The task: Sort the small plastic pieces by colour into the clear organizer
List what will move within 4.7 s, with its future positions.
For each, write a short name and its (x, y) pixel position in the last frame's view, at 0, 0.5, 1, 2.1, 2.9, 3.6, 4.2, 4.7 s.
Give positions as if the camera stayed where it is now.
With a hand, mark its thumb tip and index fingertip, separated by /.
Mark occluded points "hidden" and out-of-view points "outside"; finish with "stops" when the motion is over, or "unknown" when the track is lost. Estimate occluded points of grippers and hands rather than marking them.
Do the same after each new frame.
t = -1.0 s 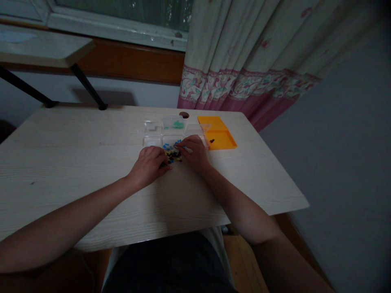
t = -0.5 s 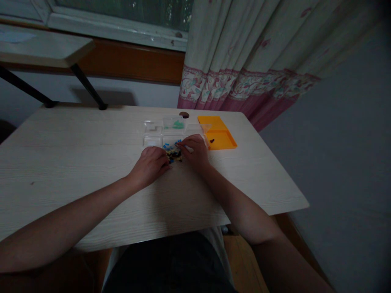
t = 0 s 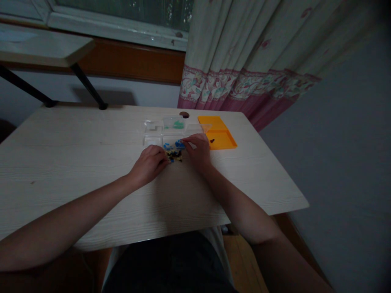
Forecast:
small pale blue plastic piece: hidden hidden hidden (174, 148) (183, 139) stops
left hand: (168, 162)/(167, 162) (162, 153)/(163, 155) (161, 150)/(161, 156) (166, 159)/(168, 153) (164, 162)/(171, 160) (167, 165)/(170, 162) (168, 162)/(168, 162) (165, 156)/(166, 157)
right hand: (182, 141)/(182, 141) (184, 140)/(184, 141) (172, 153)/(170, 150) (174, 149)/(173, 150) (184, 139)/(183, 140) stops

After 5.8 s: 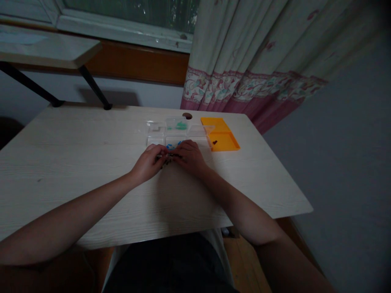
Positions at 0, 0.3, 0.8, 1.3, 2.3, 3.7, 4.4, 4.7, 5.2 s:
small blue plastic piece: hidden hidden hidden (172, 153) (183, 143) (183, 142) (183, 142) (183, 142) (186, 141)
right hand: (172, 157)/(169, 153) (173, 157)/(169, 154) (173, 157)/(170, 154) (175, 155)/(173, 155) (184, 143)/(183, 143) (184, 143)/(183, 143) (184, 143)/(183, 143) (184, 143)/(183, 143) (187, 141)/(187, 141)

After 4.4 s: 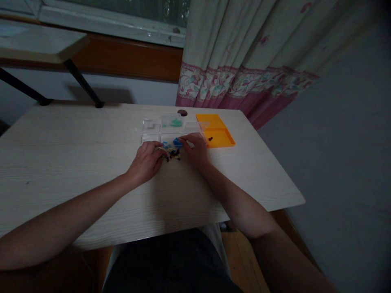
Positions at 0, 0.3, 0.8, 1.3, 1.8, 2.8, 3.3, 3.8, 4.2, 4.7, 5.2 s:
small blue plastic piece: hidden hidden hidden hidden hidden hidden hidden (169, 150) (177, 141) stops
left hand: (161, 158)/(167, 155) (162, 159)/(166, 156) (164, 159)/(165, 157) (164, 157)/(164, 157) (163, 154)/(163, 155) (161, 152)/(161, 159) (162, 152)/(159, 161) (159, 150)/(164, 154) (163, 159)/(170, 150) (164, 160)/(169, 154) (164, 160)/(165, 156)
right hand: (179, 140)/(178, 140) (179, 140)/(178, 140) (183, 138)/(182, 138) (183, 138)/(184, 140) (183, 138)/(184, 141) (166, 159)/(164, 156) (164, 159)/(162, 158) (170, 152)/(168, 151) (178, 142)/(176, 141) stops

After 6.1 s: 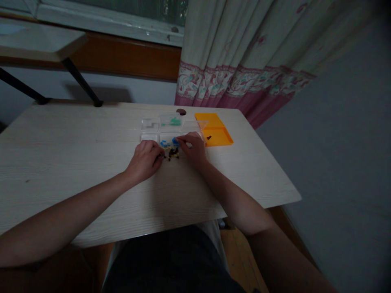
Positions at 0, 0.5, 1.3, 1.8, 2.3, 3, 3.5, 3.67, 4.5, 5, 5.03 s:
right hand: (177, 140)/(176, 140) (181, 137)/(180, 139) (183, 136)/(183, 138) (203, 131)/(202, 131) (202, 136)/(203, 136) (184, 136)/(185, 137) (180, 137)/(180, 137) (180, 138)/(179, 137) (166, 156)/(164, 150) stops

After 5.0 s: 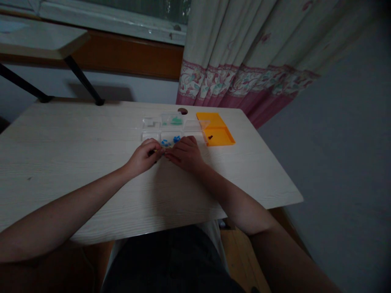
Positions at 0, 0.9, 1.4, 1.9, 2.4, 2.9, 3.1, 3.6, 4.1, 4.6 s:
left hand: (163, 150)/(160, 156) (162, 148)/(163, 151) (166, 158)/(171, 147) (170, 159)/(173, 150) (163, 158)/(170, 152) (166, 157)/(169, 154) (166, 158)/(169, 155) (163, 158)/(170, 155) (166, 161)/(171, 157) (167, 161)/(170, 158)
right hand: (166, 156)/(165, 152) (174, 145)/(171, 143) (178, 139)/(176, 138) stops

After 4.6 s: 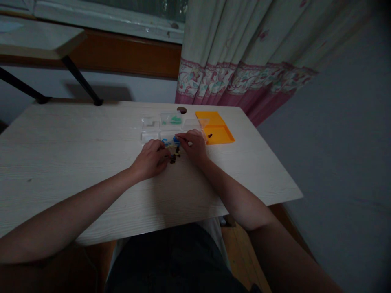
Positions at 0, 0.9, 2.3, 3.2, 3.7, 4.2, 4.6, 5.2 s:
small blue plastic piece: hidden hidden hidden hidden (166, 146) (167, 146) (167, 148) (177, 136)
left hand: (167, 160)/(170, 157) (168, 158)/(170, 155) (167, 155)/(166, 154) (165, 150)/(165, 151) (163, 148)/(163, 150) stops
right hand: (177, 138)/(176, 137) (177, 138)/(175, 137) (181, 135)/(182, 136) (174, 144)/(170, 142) (170, 150)/(167, 147) (170, 150)/(166, 148) (169, 150)/(168, 150) (179, 137)/(178, 137)

